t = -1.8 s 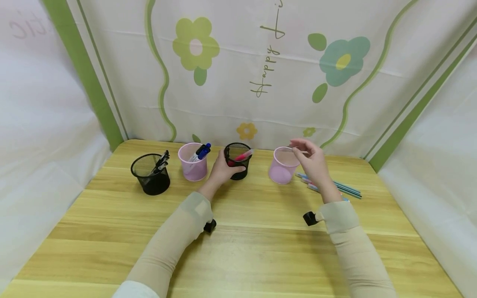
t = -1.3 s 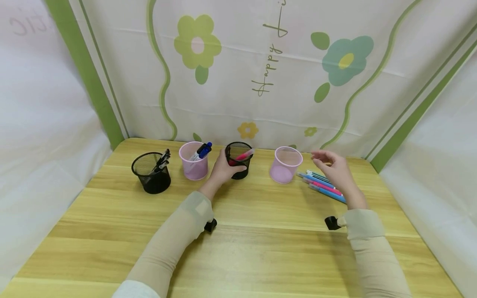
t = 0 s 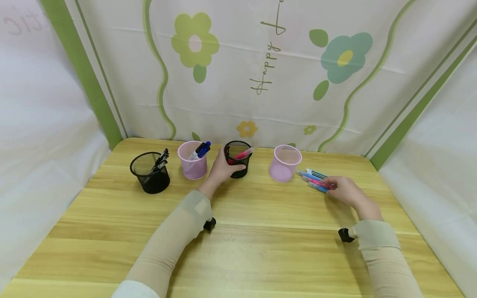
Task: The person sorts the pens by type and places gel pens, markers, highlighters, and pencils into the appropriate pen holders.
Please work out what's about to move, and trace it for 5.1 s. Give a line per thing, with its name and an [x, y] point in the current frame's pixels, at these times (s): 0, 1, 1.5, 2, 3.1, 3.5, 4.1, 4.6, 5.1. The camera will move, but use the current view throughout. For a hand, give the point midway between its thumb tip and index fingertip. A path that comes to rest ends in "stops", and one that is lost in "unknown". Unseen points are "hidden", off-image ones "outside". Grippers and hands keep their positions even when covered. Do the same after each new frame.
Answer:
blue highlighter: [320, 189] [326, 192] [325, 188] [324, 177] [314, 152] [300, 148] [280, 146] [269, 141] [256, 143]
right hand: [326, 190] [328, 192] [329, 189] [329, 180] [316, 153] [302, 147] [281, 140] [273, 134] [256, 142]

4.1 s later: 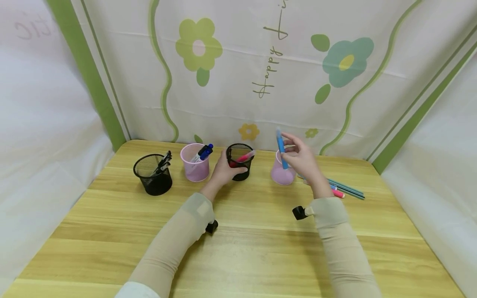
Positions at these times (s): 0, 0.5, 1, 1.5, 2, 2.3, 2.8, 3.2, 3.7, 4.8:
blue highlighter: [282, 149] [271, 144] [258, 145] [248, 157] [236, 157] stops
right hand: [282, 143] [275, 137] [258, 145] [254, 147] [260, 146] [269, 144] [287, 144] [306, 144] [318, 153] [320, 183]

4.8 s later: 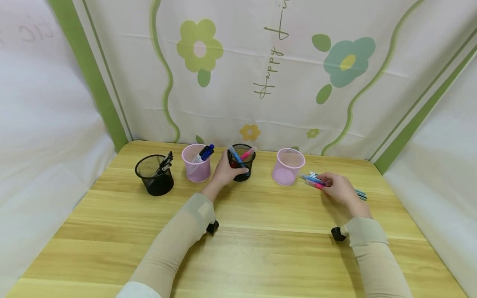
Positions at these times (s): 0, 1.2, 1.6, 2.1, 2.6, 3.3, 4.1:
pink highlighter: [318, 185] [323, 190] [325, 188] [326, 182] [325, 175] [315, 164] [289, 156]
right hand: [321, 183] [327, 190] [328, 189] [329, 184] [329, 177] [319, 166] [291, 158]

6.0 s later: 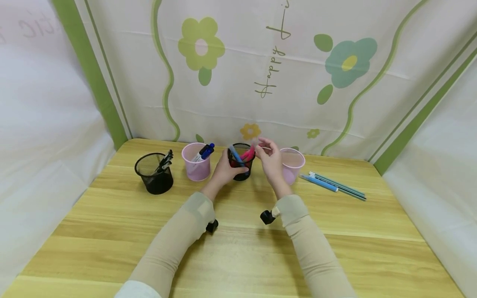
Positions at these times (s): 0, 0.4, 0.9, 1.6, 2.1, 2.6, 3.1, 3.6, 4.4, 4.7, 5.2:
pink highlighter: [250, 152] [240, 157] stops
right hand: [258, 142] [263, 142] [271, 142] [295, 145] [315, 149] [319, 161] [318, 176] [317, 179] stops

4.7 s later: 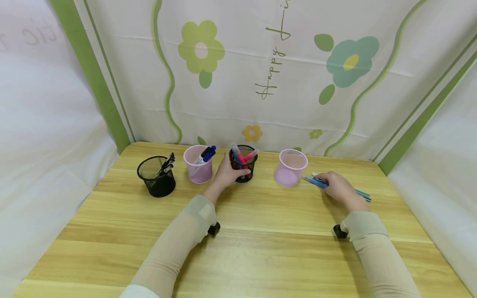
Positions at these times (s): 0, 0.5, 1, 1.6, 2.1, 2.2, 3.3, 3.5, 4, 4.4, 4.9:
blue highlighter: [317, 182] [319, 183] [321, 180] [322, 177] [323, 168] [323, 167] [297, 155] [291, 154] [276, 151] [263, 143] [257, 142]
right hand: [322, 183] [322, 182] [325, 181] [327, 178] [328, 171] [327, 170] [303, 158] [296, 156] [277, 148] [265, 140] [258, 140]

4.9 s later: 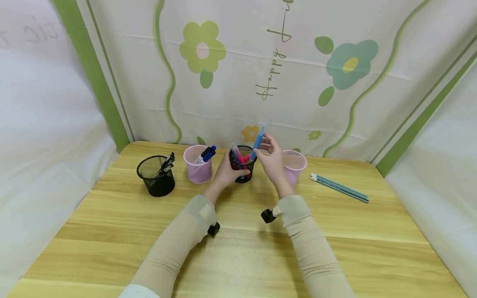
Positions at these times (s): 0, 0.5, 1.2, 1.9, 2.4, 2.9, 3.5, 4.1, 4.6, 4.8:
blue highlighter: [257, 142] [242, 158] stops
left hand: [240, 160] [241, 162] [243, 165] [237, 163] [242, 172] [259, 176] [272, 169] [277, 163] [279, 163] unknown
right hand: [258, 141] [253, 147] [256, 150] [268, 151] [287, 151] [307, 151] [322, 155] [327, 164] [326, 172] [326, 174]

